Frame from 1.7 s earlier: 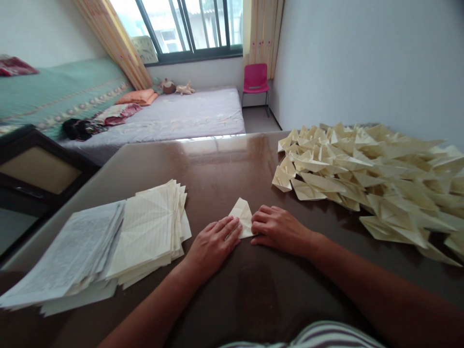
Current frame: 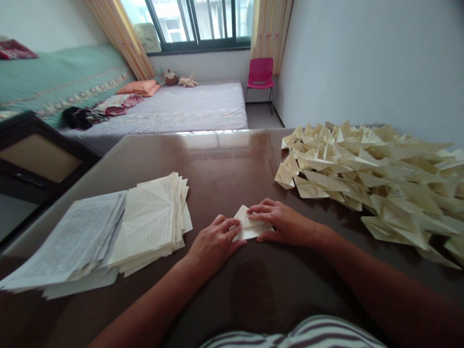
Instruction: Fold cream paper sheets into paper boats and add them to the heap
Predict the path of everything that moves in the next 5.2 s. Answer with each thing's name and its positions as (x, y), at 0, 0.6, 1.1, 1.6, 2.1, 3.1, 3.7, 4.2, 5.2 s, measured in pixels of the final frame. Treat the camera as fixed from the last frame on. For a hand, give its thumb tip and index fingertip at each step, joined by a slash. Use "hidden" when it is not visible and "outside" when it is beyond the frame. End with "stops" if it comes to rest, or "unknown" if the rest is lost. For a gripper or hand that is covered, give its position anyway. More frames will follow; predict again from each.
cream lined folded paper: (247, 224) (245, 226) (248, 224) (245, 224) (246, 225) (245, 236) (243, 214) stops
left hand: (244, 242)/(244, 230) (234, 222)/(234, 225) (243, 235)/(251, 225) (240, 240)/(250, 226) (229, 241)/(235, 227) (234, 236)/(242, 230) (234, 226)/(243, 217) (237, 229)/(238, 228) (236, 224)/(246, 212)
right hand: (258, 241)/(246, 218) (254, 217)/(255, 220) (253, 215)/(256, 215) (253, 223)/(251, 223) (270, 228)/(267, 230) (250, 238)/(246, 231) (253, 216)/(248, 213) (263, 219)/(260, 221) (259, 206)/(264, 208)

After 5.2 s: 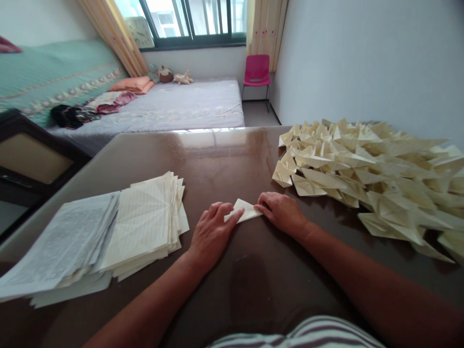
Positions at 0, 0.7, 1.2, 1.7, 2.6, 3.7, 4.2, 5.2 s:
cream lined folded paper: (242, 211) (244, 210) (245, 211) (242, 214) (241, 214) (237, 215) (231, 212) (243, 207)
left hand: (234, 224)/(243, 211) (236, 233)/(247, 220) (235, 225)/(240, 219) (236, 226)/(244, 215) (235, 227)/(241, 219) (231, 220)/(228, 196) (229, 216)/(229, 202) (228, 221)/(227, 206)
right hand: (256, 205)/(262, 207) (266, 225)/(257, 217) (262, 210)/(262, 205) (257, 222)/(256, 213) (257, 221)/(257, 222) (256, 213)/(253, 214) (248, 215)/(245, 215) (259, 206)/(266, 216)

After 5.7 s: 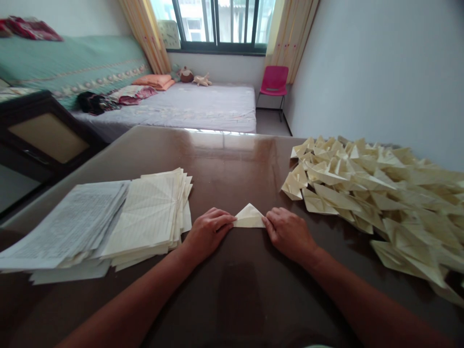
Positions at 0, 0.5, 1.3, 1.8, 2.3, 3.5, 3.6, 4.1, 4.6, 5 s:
cream lined folded paper: (249, 217) (249, 216) (247, 212) (248, 211) (247, 209) (246, 210) (246, 211) (244, 214) (246, 234) (250, 238)
left hand: (233, 225)/(238, 223) (232, 221)/(240, 218) (232, 218)/(234, 203) (229, 212)/(230, 207) (231, 210)/(230, 211) (233, 213)/(226, 224) (233, 214)/(224, 226) (231, 214)/(217, 229) (246, 239)/(233, 236) (244, 235)/(243, 228)
right hand: (264, 218)/(270, 227) (265, 217)/(270, 226) (267, 214)/(275, 226) (267, 213)/(272, 225) (264, 213)/(268, 225) (264, 211)/(271, 227) (264, 211)/(272, 227) (260, 218)/(261, 209) (246, 254)/(239, 216) (254, 242)/(239, 217)

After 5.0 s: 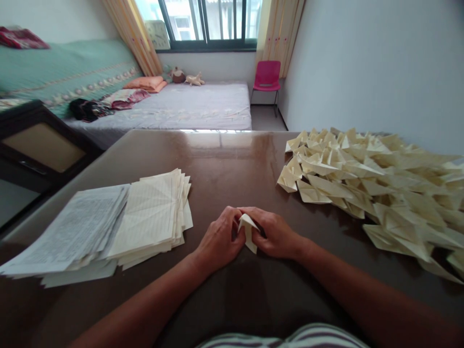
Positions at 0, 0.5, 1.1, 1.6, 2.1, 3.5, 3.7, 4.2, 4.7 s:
left hand: (243, 228)/(241, 222) (231, 223)/(235, 220) (238, 234)/(240, 229) (239, 235)/(244, 228) (237, 233)/(241, 228) (236, 226)/(244, 215) (237, 231)/(242, 217) (237, 232)/(237, 227) (236, 225)/(236, 225)
right hand: (252, 234)/(237, 212) (258, 219)/(252, 217) (263, 221)/(256, 222) (248, 251)/(237, 216) (255, 246)/(245, 213) (252, 216)/(248, 215) (258, 223)/(249, 214) (255, 220)/(258, 218) (255, 221)/(254, 219)

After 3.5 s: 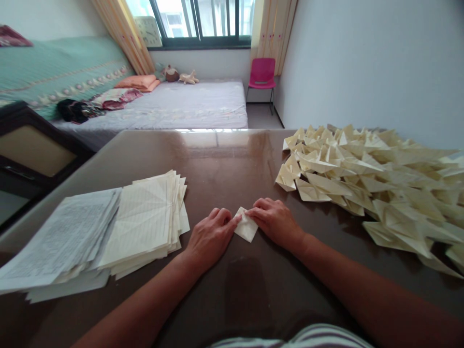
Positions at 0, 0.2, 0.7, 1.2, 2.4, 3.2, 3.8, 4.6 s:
left hand: (235, 227)/(242, 216) (236, 233)/(241, 218) (236, 234)/(236, 229) (235, 227)/(235, 227) (237, 231)/(244, 228) (239, 226)/(244, 219) (240, 226)/(244, 220) (227, 240)/(239, 228)
right hand: (251, 217)/(247, 216) (257, 224)/(248, 215) (254, 221)/(257, 219) (254, 222)/(253, 220) (248, 226)/(243, 219) (260, 224)/(260, 226) (258, 224)/(253, 221) (266, 244)/(258, 235)

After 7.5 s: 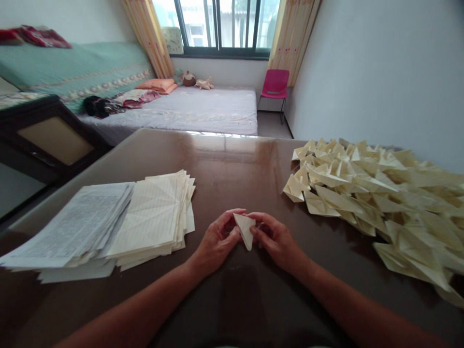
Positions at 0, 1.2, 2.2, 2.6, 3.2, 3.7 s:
cream lined folded paper: (245, 229) (249, 236) (248, 235) (245, 236) (252, 240) (251, 239)
left hand: (245, 228)/(247, 213) (239, 237)/(244, 234) (240, 256)/(253, 243) (247, 262)/(252, 246) (247, 251)/(251, 250) (243, 237)/(243, 233)
right hand: (252, 229)/(246, 219) (257, 234)/(251, 231) (264, 243)/(251, 240) (256, 244)/(245, 231) (253, 240)/(247, 226) (252, 238)/(248, 227)

